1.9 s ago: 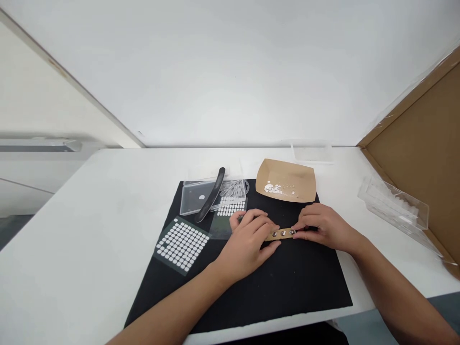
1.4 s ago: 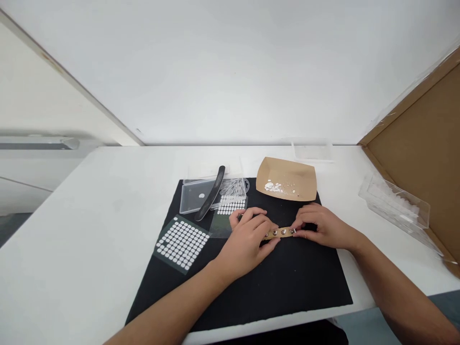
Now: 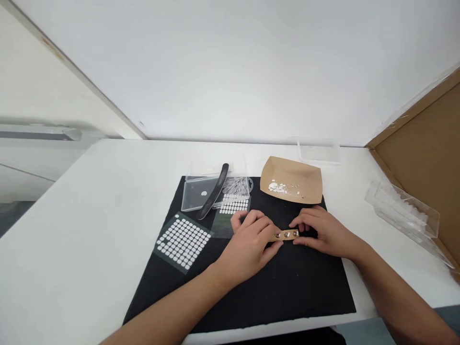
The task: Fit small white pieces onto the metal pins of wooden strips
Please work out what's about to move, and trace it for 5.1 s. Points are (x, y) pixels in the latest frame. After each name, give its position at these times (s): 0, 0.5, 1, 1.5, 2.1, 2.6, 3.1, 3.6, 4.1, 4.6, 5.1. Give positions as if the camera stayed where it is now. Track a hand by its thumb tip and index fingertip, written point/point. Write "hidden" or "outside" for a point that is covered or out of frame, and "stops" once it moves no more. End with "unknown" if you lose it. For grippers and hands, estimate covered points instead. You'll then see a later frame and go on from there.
narrow clear sheet of white dots: (231, 217) (234, 216) (236, 216) (237, 217) (238, 217) (239, 217) (239, 216) (239, 216) (241, 215) (240, 216) (232, 214)
left hand: (280, 238)/(278, 237) (244, 219)/(251, 221) (238, 212)/(237, 212) (244, 213)/(241, 216) (245, 213)/(239, 218) (245, 211)/(237, 218) (245, 212)/(239, 218) (246, 209)/(239, 216) (245, 205)/(241, 213) (240, 203)/(240, 209) (253, 214)/(255, 216)
right hand: (293, 243)/(292, 231) (302, 241)/(301, 236) (302, 241)/(301, 236) (301, 242)/(301, 237) (301, 241)/(301, 236) (300, 242)/(301, 236) (300, 241)/(301, 236) (300, 241)/(301, 236) (300, 241)/(301, 236) (301, 242)/(301, 236) (304, 248)/(301, 226)

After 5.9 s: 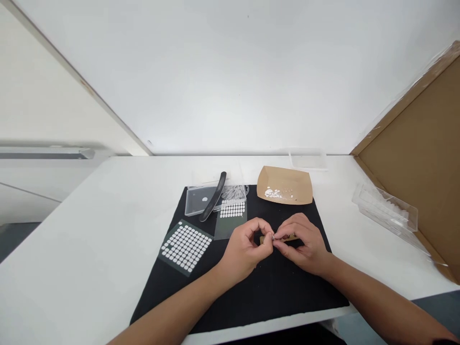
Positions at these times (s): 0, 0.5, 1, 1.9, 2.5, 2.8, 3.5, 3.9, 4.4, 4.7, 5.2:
small white piece: (273, 238) (275, 237) (277, 237) (269, 240) (267, 240) stops
left hand: (275, 238)/(269, 239) (275, 236)/(272, 240) (261, 247)/(264, 238) (269, 245)/(266, 246) (266, 245)/(264, 248) stops

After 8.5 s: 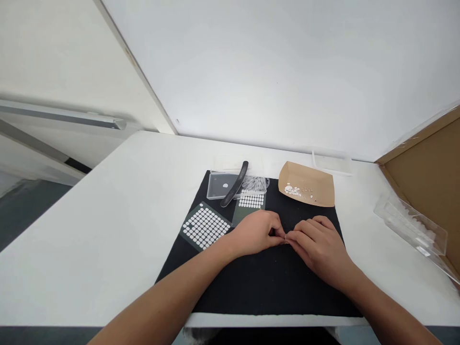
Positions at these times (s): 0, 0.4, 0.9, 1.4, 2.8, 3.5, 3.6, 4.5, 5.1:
left hand: (286, 242)/(282, 244) (284, 242)/(281, 244) (284, 242)/(283, 243) (285, 241)/(284, 243) (281, 241)/(282, 243) (280, 241)/(283, 243) (281, 241)/(282, 244) (283, 242)/(285, 243) (257, 204)/(253, 207)
right hand: (290, 237)/(290, 240) (289, 237)/(291, 242) (290, 239)/(288, 241) (289, 238)/(291, 241) (287, 235)/(293, 242) (288, 234)/(294, 239) (291, 234)/(295, 238) (299, 241)/(298, 235) (299, 240)/(298, 235)

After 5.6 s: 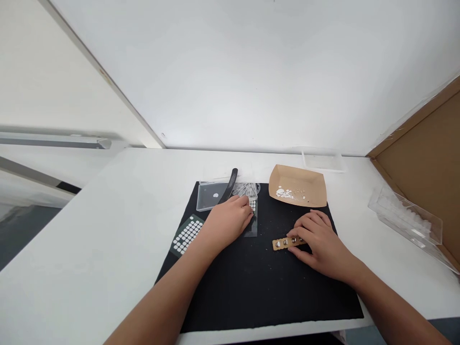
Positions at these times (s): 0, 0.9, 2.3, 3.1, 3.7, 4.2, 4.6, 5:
left hand: (252, 212)/(246, 219) (253, 207)/(249, 213) (290, 237)/(287, 245) (293, 240)/(294, 246) (294, 243)/(296, 244) (295, 246)/(293, 251) (296, 244)/(293, 249) (292, 247)/(301, 248)
right hand: (292, 244)/(291, 240) (292, 245)/(291, 240) (297, 239)/(297, 241) (299, 240)/(300, 243) (300, 240)/(300, 242) (300, 243)/(297, 246) (300, 243)/(298, 246) (301, 248)/(300, 252)

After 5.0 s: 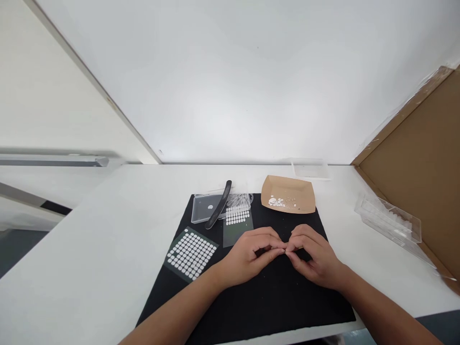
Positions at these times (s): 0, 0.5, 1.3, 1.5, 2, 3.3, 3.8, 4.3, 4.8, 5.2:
left hand: (282, 251)/(290, 252) (278, 256)/(282, 245) (276, 250)/(278, 252) stops
right hand: (290, 252)/(289, 255) (290, 246)/(289, 251) (286, 246)/(288, 251) (287, 246)/(288, 251) (284, 245)/(285, 249) stops

